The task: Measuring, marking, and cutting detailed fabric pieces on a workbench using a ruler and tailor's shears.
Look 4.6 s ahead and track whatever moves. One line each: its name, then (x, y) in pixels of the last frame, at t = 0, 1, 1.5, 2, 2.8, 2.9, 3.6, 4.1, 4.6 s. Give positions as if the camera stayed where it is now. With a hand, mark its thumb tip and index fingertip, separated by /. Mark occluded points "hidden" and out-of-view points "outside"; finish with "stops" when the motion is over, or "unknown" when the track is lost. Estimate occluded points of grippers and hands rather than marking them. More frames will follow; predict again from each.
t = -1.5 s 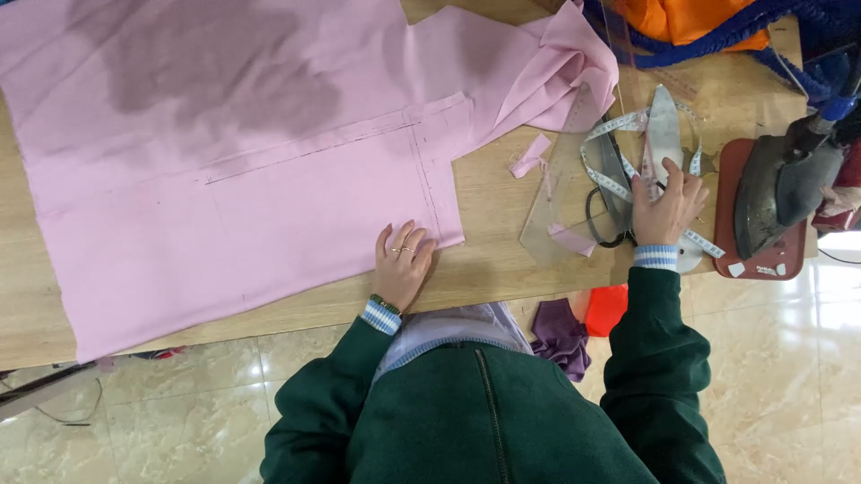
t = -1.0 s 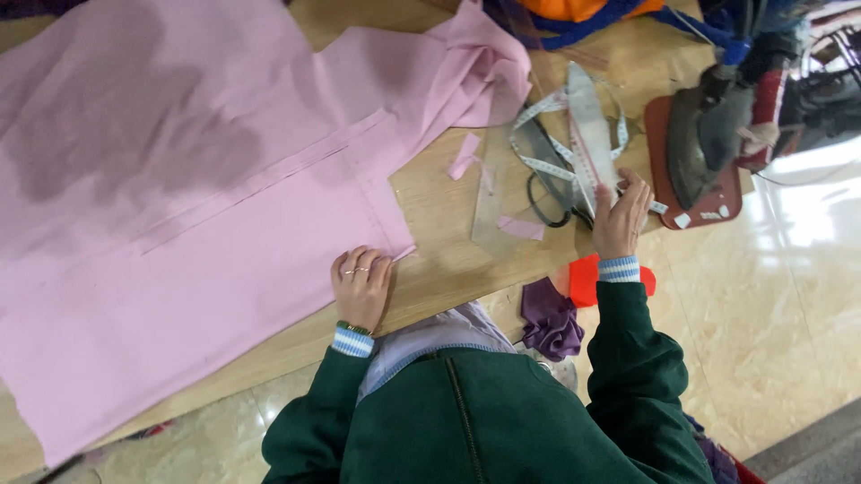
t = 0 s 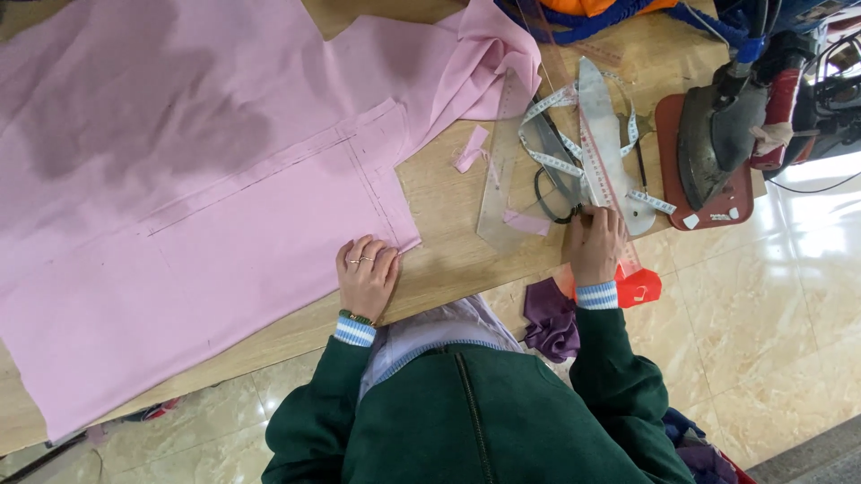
black tailor's shears: (560, 175) (606, 156) (681, 236) (656, 320) (462, 342) (450, 344) (444, 325) (441, 320) (434, 314)
left hand: (398, 256)/(396, 252) (396, 254)/(393, 254) (381, 267)/(378, 265) (373, 263)/(380, 258) (393, 278)/(391, 272) (397, 299)/(395, 288) (375, 262)/(389, 249) stops
right hand: (576, 218)/(587, 214) (631, 211)/(659, 194) (709, 304)/(749, 291) (607, 387)/(590, 328) (476, 368)/(467, 343) (468, 363)/(441, 352) (449, 349)/(448, 319) (443, 349)/(443, 317) (426, 348)/(434, 307)

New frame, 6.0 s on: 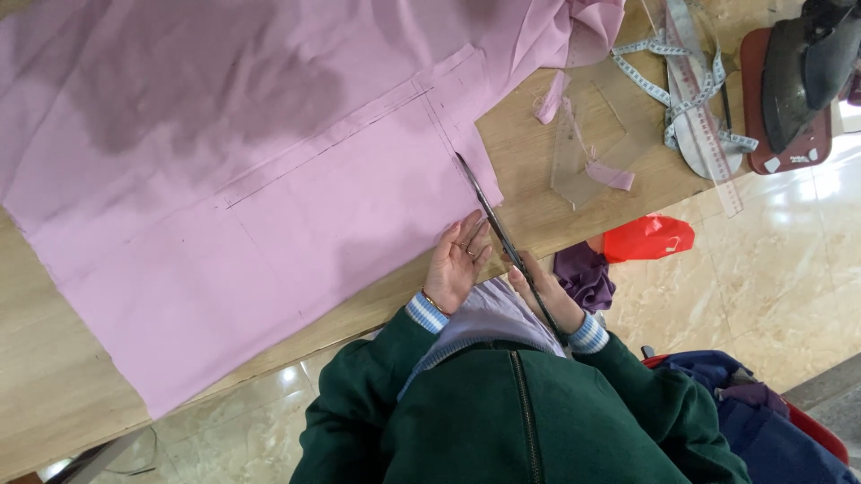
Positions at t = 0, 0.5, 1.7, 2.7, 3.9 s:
black tailor's shears: (507, 245) (503, 240) (479, 189) (472, 173) (522, 121)
large pink fabric sheet: (269, 159) (272, 154) (265, 148) (261, 152) (250, 149)
left hand: (457, 224)/(476, 212) (453, 223)/(475, 212) (446, 223)/(469, 211) (442, 225)/(464, 214) (481, 148)/(443, 117)
right hand: (502, 261)/(498, 250) (514, 259)/(504, 266) (477, 199)/(476, 216) (475, 179)/(475, 196) (528, 112)/(520, 151)

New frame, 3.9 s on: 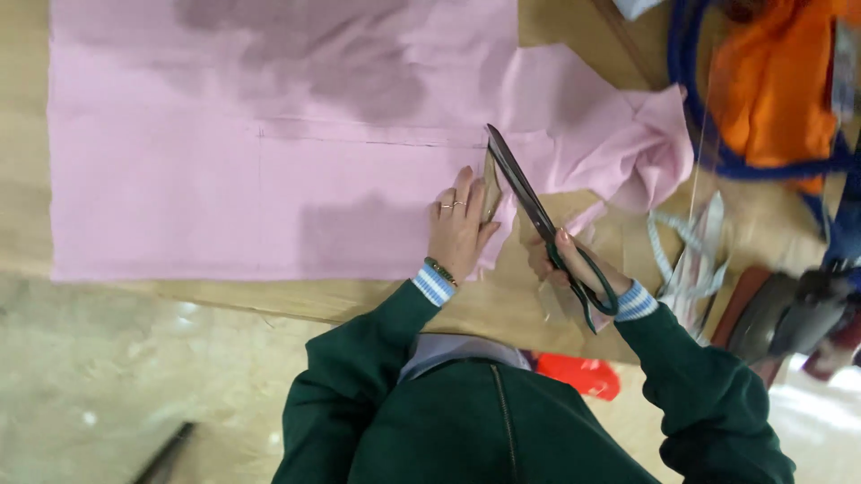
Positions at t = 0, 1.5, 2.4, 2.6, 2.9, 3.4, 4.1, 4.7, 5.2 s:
black tailor's shears: (545, 226) (494, 240) (576, 150) (566, 136) (555, 133) (546, 131) (512, 130) (486, 129) (472, 129)
left hand: (498, 223)/(482, 179) (479, 159)/(484, 134) (508, 212)/(484, 166) stops
right hand: (554, 224)/(528, 248) (497, 249)/(477, 261) (592, 163)/(569, 153) (581, 158)/(554, 138) (575, 152)/(551, 131) (566, 149)/(548, 134) (521, 151)/(510, 139) (494, 147)/(494, 139) (480, 144)/(489, 143)

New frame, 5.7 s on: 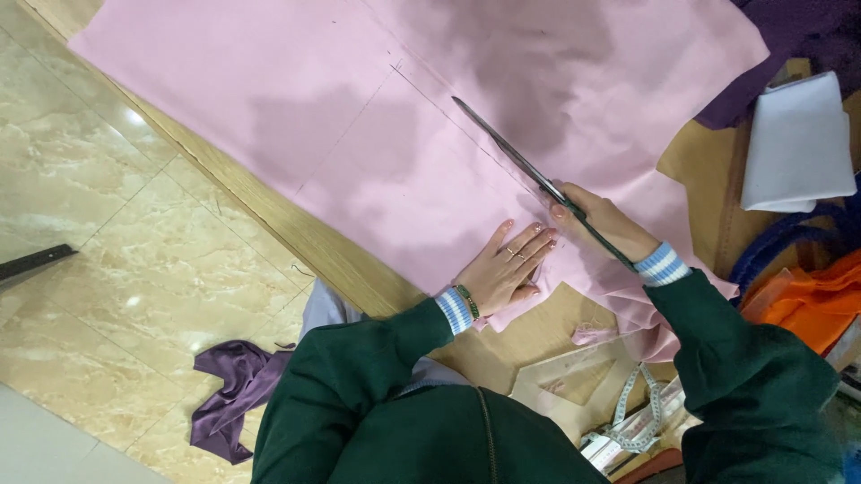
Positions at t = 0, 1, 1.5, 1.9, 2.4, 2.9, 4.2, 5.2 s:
black tailor's shears: (543, 183) (520, 157) (501, 142) (498, 139) (517, 148) (470, 302) (242, 259) (249, 246)
large pink fabric sheet: (441, 110) (441, 110) (441, 110) (441, 110) (441, 110) (441, 110) (405, 73) (401, 73)
left hand: (540, 290)/(556, 241) (538, 290)/(555, 239) (538, 290)/(553, 240) (538, 291)/(554, 242) (544, 294)/(560, 251) (385, 288)/(407, 271) (236, 182)/(280, 182) (239, 158)/(283, 174)
right hand: (542, 199)/(542, 201) (518, 177)/(529, 181) (500, 162)/(507, 164) (492, 161)/(506, 166) (515, 173)/(525, 176) (476, 364)/(453, 305) (189, 294)/(236, 267) (214, 273)/(227, 255)

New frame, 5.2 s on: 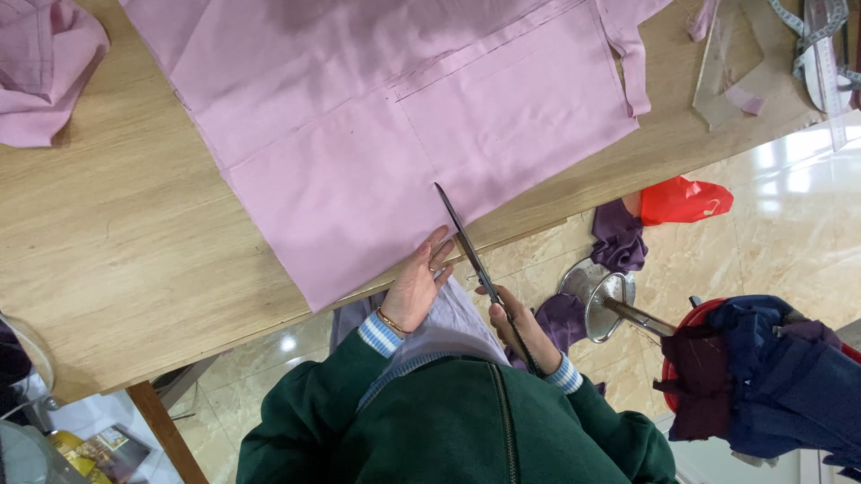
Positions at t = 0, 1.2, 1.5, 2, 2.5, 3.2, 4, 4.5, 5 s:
black tailor's shears: (482, 274) (455, 223) (452, 222) (443, 206) (438, 194) (471, 215) (560, 175) (500, 158) (490, 157)
large pink fabric sheet: (390, 101) (371, 98) (367, 97) (363, 93) (357, 88) (353, 49) (409, 33) (403, 8) (403, 8)
thin pink fabric strip: hidden hidden hidden hidden hidden hidden (474, 54) (470, 32) (492, 23)
left hand: (428, 244)/(442, 225) (415, 240)/(438, 226) (412, 241)/(437, 228) (402, 242)/(431, 230) (398, 242)/(427, 231) (303, 201)/(316, 172) (440, 83)/(425, 73) (420, 56)/(416, 65) (454, 44)/(449, 46)
right hand: (494, 302)/(478, 293) (462, 241)/(451, 247) (459, 240)/(449, 249) (447, 217)/(445, 235) (441, 198)/(444, 216) (487, 222)/(462, 240) (589, 193)/(556, 201) (509, 203)/(512, 157) (491, 197)/(497, 163)

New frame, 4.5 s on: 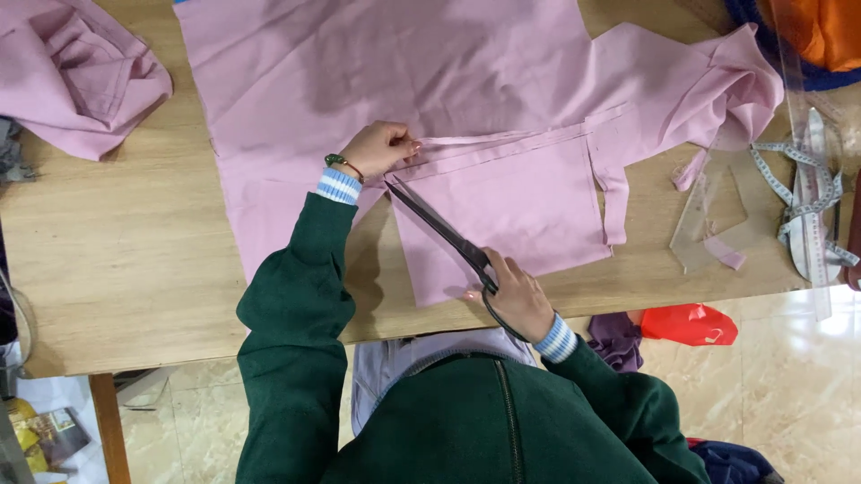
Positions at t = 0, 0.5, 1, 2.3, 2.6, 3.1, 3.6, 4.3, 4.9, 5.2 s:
black tailor's shears: (468, 250) (460, 247) (542, 317) (591, 270) (570, 238) (583, 247) (563, 263) (562, 219) (561, 219) (568, 229)
large pink fabric sheet: (404, 114) (404, 114) (404, 114) (415, 111) (422, 105) (429, 100) (438, 101) (437, 97) (432, 95) (432, 101)
thin pink fabric strip: (464, 138) (479, 138) (604, 147) (681, 239) (681, 239) (681, 239) (665, 239) (687, 244) stops
left hand: (416, 149)/(412, 155) (441, 149)/(439, 149) (615, 136)/(606, 136) (600, 136)/(618, 112) (601, 135)/(617, 109) (606, 141)/(613, 129) (632, 185)/(627, 177) (587, 126)/(597, 128) (594, 137)/(594, 125) (592, 143)/(594, 122)
right hand: (466, 293)/(481, 251) (450, 283)/(467, 253) (532, 344)/(539, 314) (622, 295)/(557, 274) (588, 250)/(542, 237) (595, 255)/(554, 244) (582, 272)/(538, 254) (576, 222)/(537, 215) (574, 225)/(535, 217) (586, 238)/(540, 229)

